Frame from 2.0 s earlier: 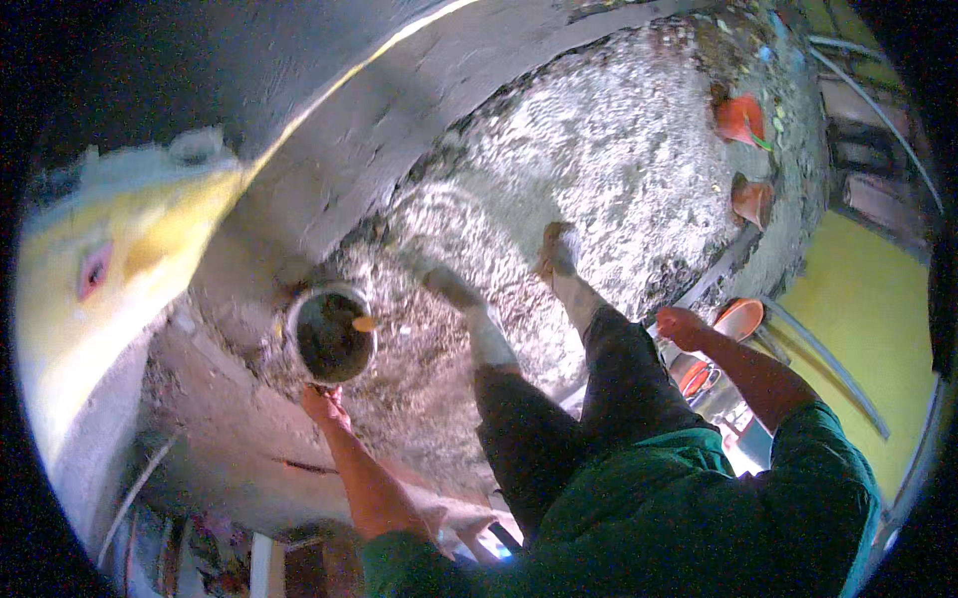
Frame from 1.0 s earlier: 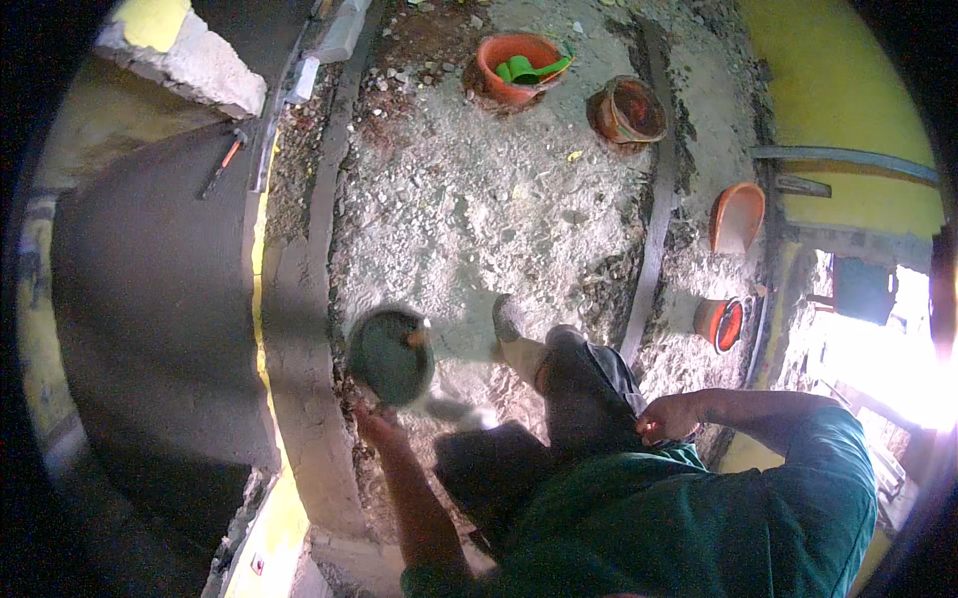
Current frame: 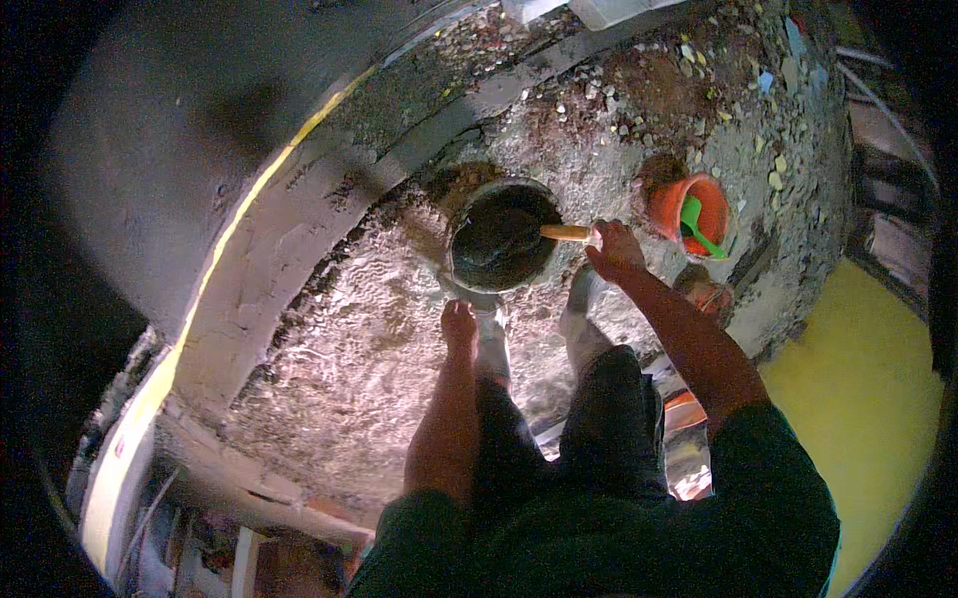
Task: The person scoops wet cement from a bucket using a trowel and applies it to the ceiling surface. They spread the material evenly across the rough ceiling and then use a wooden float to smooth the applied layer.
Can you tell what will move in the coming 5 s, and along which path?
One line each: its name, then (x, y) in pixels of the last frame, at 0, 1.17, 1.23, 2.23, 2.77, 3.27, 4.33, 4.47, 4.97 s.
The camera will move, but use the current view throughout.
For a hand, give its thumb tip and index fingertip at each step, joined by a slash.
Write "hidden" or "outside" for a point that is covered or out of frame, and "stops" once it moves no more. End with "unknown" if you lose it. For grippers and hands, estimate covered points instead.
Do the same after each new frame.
wooden-handled trowel: (533, 235) (552, 199) (553, 196) (486, 115) (464, 112) (453, 81) (477, 59) (514, 65) (512, 59)
left hand: (469, 303)/(470, 307) (490, 282)/(487, 279) (488, 284)/(486, 283) (476, 291)/(474, 293) (476, 292)/(476, 293) (474, 289)/(472, 292) (468, 288)/(467, 291) stops
right hand: (594, 251)/(600, 233) (619, 206)/(603, 195) (622, 203)/(603, 190) (517, 132)/(518, 134) (485, 129)/(485, 123) (473, 99)/(478, 98) (491, 85)/(496, 84) (507, 90)/(508, 93) (508, 85)/(511, 86)

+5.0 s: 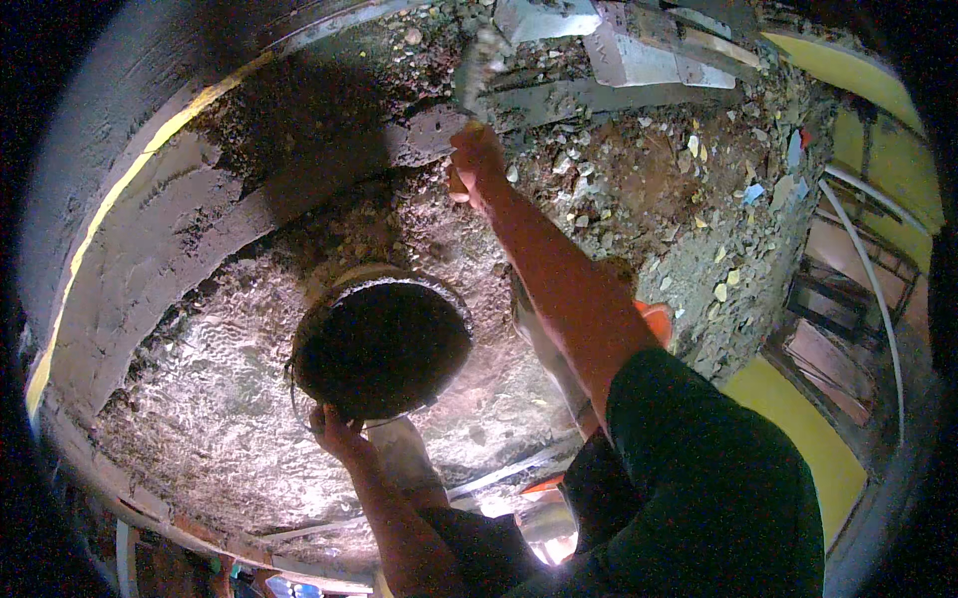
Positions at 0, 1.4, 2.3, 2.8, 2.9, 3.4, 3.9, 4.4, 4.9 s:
wooden-handled trowel: (473, 90) (550, 141) (425, 104) (496, 123) (427, 121) (528, 139) (435, 145) (484, 134) (581, 184)
left hand: (326, 405)/(326, 400) (324, 405)/(323, 402) (325, 404)/(325, 401) (326, 403)/(325, 399) (325, 404)/(324, 399) (328, 403)/(325, 399) (326, 404)/(325, 400) (330, 402)/(328, 400) (340, 389)/(334, 378)
right hand: (453, 127)/(456, 128) (534, 187)/(536, 185) (434, 163)/(439, 162) (469, 182)/(475, 182) (435, 179)/(444, 173) (485, 191)/(485, 187) (461, 220)/(455, 205) (490, 196)/(494, 193) (593, 264)/(598, 246)

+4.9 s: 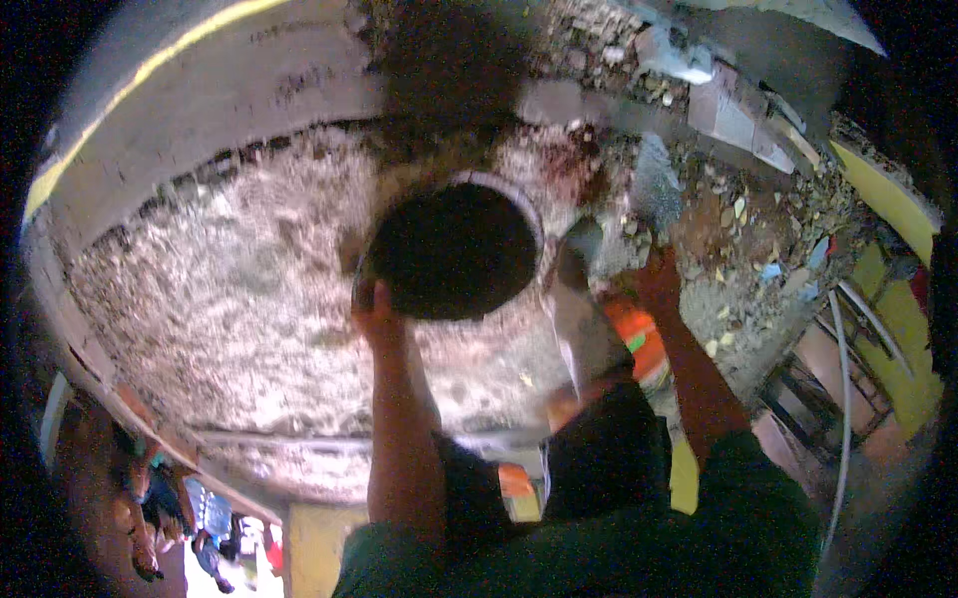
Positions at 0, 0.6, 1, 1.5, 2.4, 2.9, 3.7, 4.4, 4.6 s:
round cement bucket: (451, 247) (470, 239) (471, 241) (480, 245) (481, 238) stops
wooden-handled trowel: (654, 191) (491, 221) (475, 241) (481, 237) (487, 256) (493, 253) (488, 229) (475, 238) (466, 242)
left hand: (382, 282)/(378, 272) (442, 285)/(422, 260) (436, 288)/(416, 260) (444, 291)/(423, 262) (456, 289)/(433, 263) (464, 287)/(438, 261) (450, 292)/(428, 268) (449, 288)/(416, 259) (447, 290)/(407, 261)
right hand: (641, 259)/(649, 247) (542, 240)/(524, 216) (498, 287)/(489, 265) (511, 271)/(504, 247) (520, 284)/(507, 267) (527, 282)/(520, 266) (525, 252)/(521, 237) (509, 272)/(500, 256) (508, 276)/(495, 258)

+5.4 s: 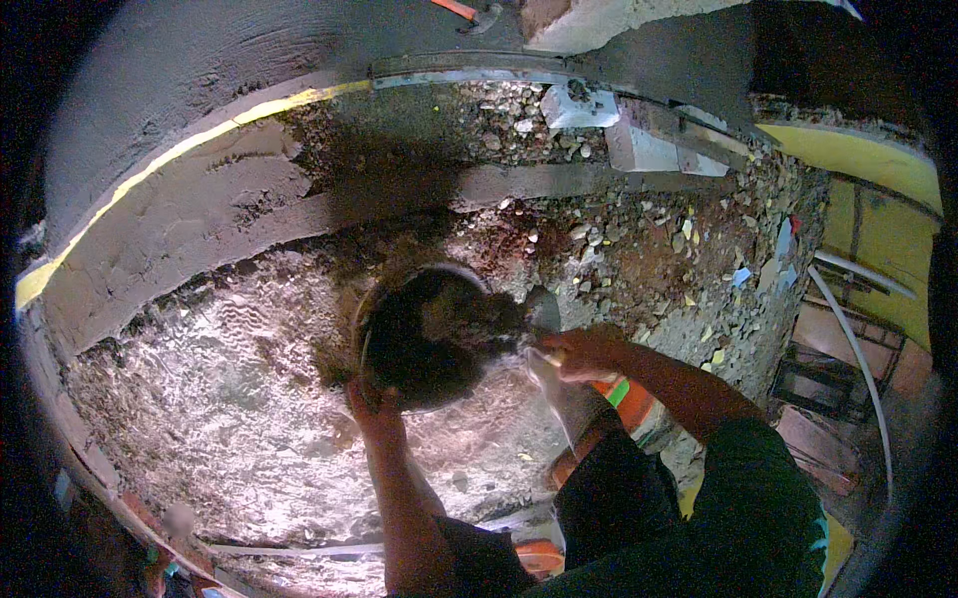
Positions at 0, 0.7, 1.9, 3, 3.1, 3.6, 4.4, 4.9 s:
wooden-handled trowel: (491, 329) (527, 127) (459, 347) (464, 342) (491, 327) (535, 122) (487, 126) (485, 119)
left hand: (393, 384)/(361, 366) (394, 392)/(366, 375) (419, 383)/(395, 365) (388, 389)/(363, 374) (390, 390)/(364, 374) (391, 389)/(365, 371) (389, 394)/(351, 380) (391, 392)/(362, 374)
right hand: (557, 370)/(532, 347) (535, 187)/(545, 170) (491, 368)/(487, 355) (535, 375)/(504, 349) (562, 371)/(537, 341) (545, 187)/(558, 172) (501, 171)/(500, 164) (486, 182)/(486, 177)

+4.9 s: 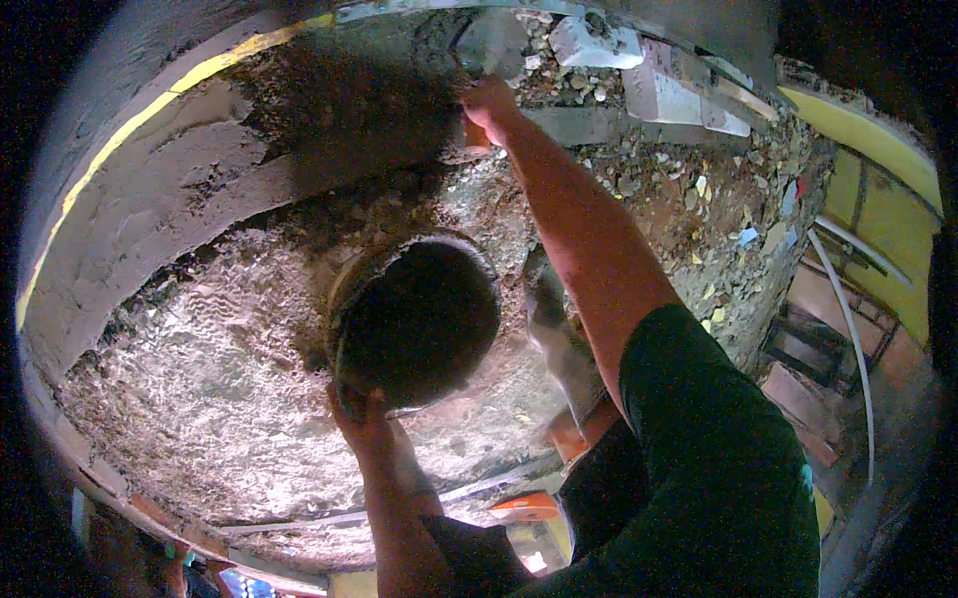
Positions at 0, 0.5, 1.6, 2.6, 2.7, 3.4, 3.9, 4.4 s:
wooden-handled trowel: (479, 54) (444, 62) (528, 166) (507, 109) (505, 125) (496, 83) (461, 119) (504, 247)
left hand: (380, 389)/(346, 369) (381, 388)/(343, 367) (378, 388)/(333, 368) (374, 388)/(345, 369) (374, 388)/(340, 368) (376, 392)/(337, 370) (378, 388)/(346, 366) (416, 378)/(389, 359)
right hand: (481, 127)/(481, 121) (447, 125)/(450, 108) (532, 241)/(531, 233) (512, 177)/(516, 161) (517, 192)/(522, 181) (494, 144)/(498, 129) (490, 184)/(490, 170) (564, 293)/(556, 269)

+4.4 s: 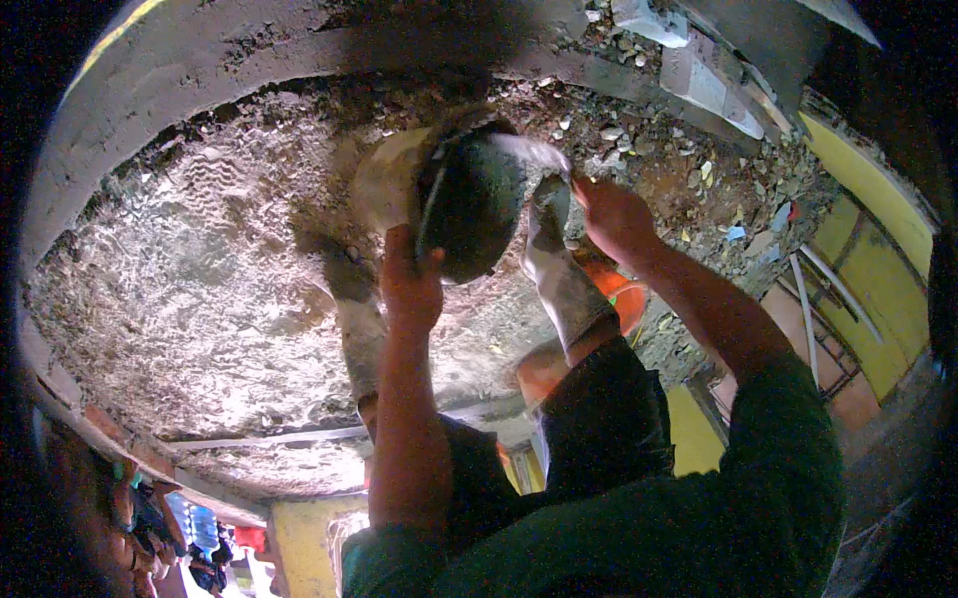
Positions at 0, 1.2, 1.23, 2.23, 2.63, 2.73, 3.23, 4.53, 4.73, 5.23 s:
round cement bucket: (446, 199) (442, 211) (442, 212) (434, 212) (422, 212) (427, 212) stops
wooden-handled trowel: (536, 155) (462, 217) (456, 217) (456, 247) (538, 172) (563, 110) outside (482, 46) (472, 15) (540, 106)
left hand: (434, 254)/(411, 229) (397, 261)/(375, 242) (394, 260)/(373, 241) (378, 258)/(360, 238) (366, 258)/(340, 239) (368, 260)/(342, 241) (372, 260)/(347, 240) (367, 260)/(346, 244) (368, 264)/(347, 249) (372, 255)/(354, 242)
right hand: (583, 209)/(579, 187) (515, 249)/(495, 229) (507, 247)/(486, 229) (525, 268)/(493, 240) (608, 232)/(603, 212) (620, 188)/(619, 166) (559, 61)/(562, 51) (514, 99)/(513, 82) (508, 74)/(508, 57) (570, 182)/(567, 166)

